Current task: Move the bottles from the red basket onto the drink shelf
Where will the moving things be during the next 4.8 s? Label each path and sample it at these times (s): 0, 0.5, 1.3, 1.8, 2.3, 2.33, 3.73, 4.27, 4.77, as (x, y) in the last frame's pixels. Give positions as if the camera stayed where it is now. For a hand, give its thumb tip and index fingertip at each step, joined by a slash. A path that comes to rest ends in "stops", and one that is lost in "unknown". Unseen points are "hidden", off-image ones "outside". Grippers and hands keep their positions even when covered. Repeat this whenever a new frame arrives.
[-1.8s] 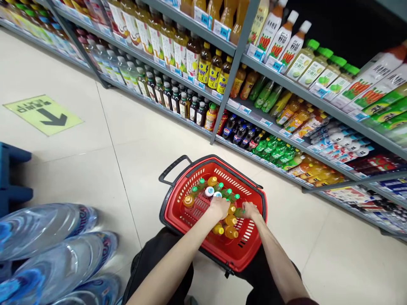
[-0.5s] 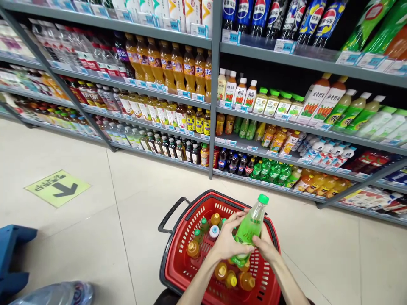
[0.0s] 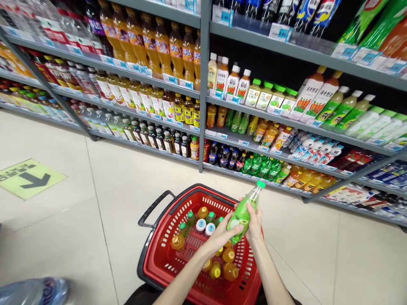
green apple drink bottle: (244, 213) (254, 211) (251, 214) (255, 216) (254, 216) (254, 216) (254, 217) (259, 228) (265, 224)
left hand: (242, 228)/(238, 210) (255, 248)/(249, 220) (251, 247)/(249, 224) (254, 255)/(250, 229) (253, 252)/(250, 228) (253, 252)/(250, 229) (257, 259)/(253, 230) (250, 277)/(251, 268) (258, 263)/(257, 239)
right hand: (247, 202)/(245, 200) (270, 199)/(254, 195) (266, 202)/(250, 200) (268, 204)/(253, 203) (267, 203)/(252, 200) (267, 203)/(252, 200) (266, 201)/(252, 199) (276, 207)/(258, 204) (287, 205)/(267, 208)

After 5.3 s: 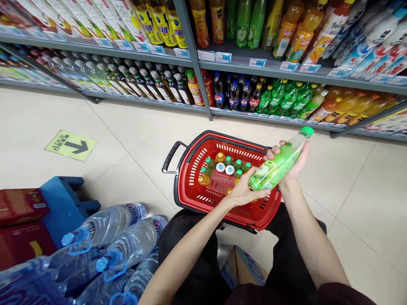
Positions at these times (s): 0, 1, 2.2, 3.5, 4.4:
left hand: (271, 193)/(266, 176) (265, 183)/(258, 160) (272, 193)/(271, 181) (263, 187)/(266, 188) (255, 173)/(255, 156)
right hand: (314, 138)/(283, 146) (306, 138)/(281, 138) (307, 137)/(280, 139) (315, 137)/(300, 136) (313, 131)/(299, 135)

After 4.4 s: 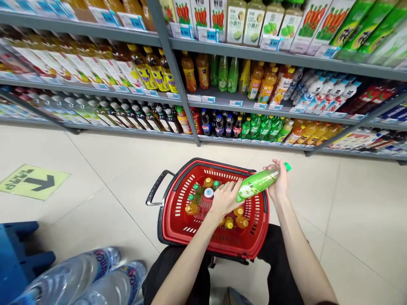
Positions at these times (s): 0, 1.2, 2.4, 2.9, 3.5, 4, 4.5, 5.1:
green apple drink bottle: (259, 182) (224, 85) hidden (213, 77) stops
white bottle with blue cap: (209, 194) (209, 194) (209, 194) (209, 194) (209, 194) (209, 194) (209, 194) (207, 207)
left hand: (242, 198)/(241, 181) (236, 209)/(238, 204) unknown
right hand: (281, 159)/(273, 161) (217, 79)/(227, 77) unknown

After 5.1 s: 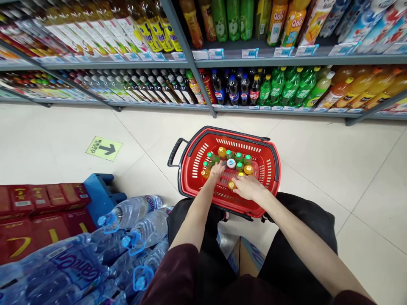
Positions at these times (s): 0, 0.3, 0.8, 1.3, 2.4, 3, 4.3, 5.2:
white bottle with blue cap: (219, 172) (217, 179) (224, 175) (246, 162) (251, 152) (250, 152) (251, 156) (254, 153)
right hand: (235, 190)/(234, 182) (238, 189)/(237, 180) (221, 191)/(217, 175) (229, 169)/(232, 160) (255, 145)/(239, 139) (255, 145)/(240, 141) (246, 146)/(244, 135) (273, 131)/(245, 132)

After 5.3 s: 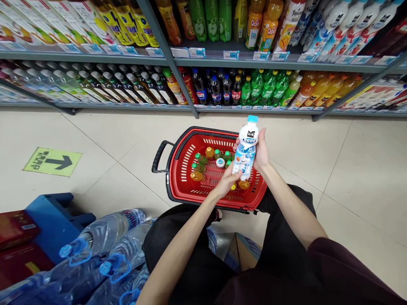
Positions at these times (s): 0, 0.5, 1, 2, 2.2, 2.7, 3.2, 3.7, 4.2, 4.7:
white bottle with blue cap: (246, 150) (246, 149) (245, 146) (246, 150) (250, 157) (244, 164) (244, 164) (247, 164) (247, 159) (243, 160)
left hand: (243, 171)/(246, 160) (244, 171)/(246, 160) (248, 172)/(232, 150) (247, 178)/(235, 160) (243, 182)/(248, 174) (227, 171)/(248, 181) (229, 171)/(249, 179) (230, 171)/(244, 181) (249, 177)/(239, 162) (236, 174)/(231, 159)
right hand: (265, 127)/(238, 130) (265, 126)/(239, 129) (266, 125)/(244, 132) (268, 123)/(246, 125) (272, 121)/(249, 129) (270, 122)/(252, 133) (261, 129)/(252, 131) (258, 133)/(256, 129) (248, 133)/(249, 132) (248, 131)/(247, 137)

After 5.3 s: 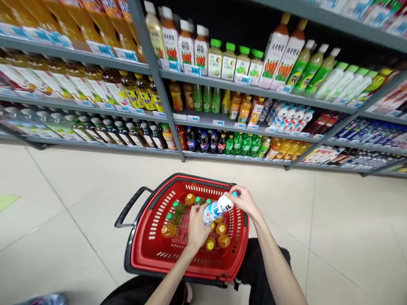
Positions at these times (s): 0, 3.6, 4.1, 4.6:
right hand: (225, 192)/(230, 196) (255, 129)/(261, 125) (215, 198)/(216, 192) (206, 264)/(198, 263)

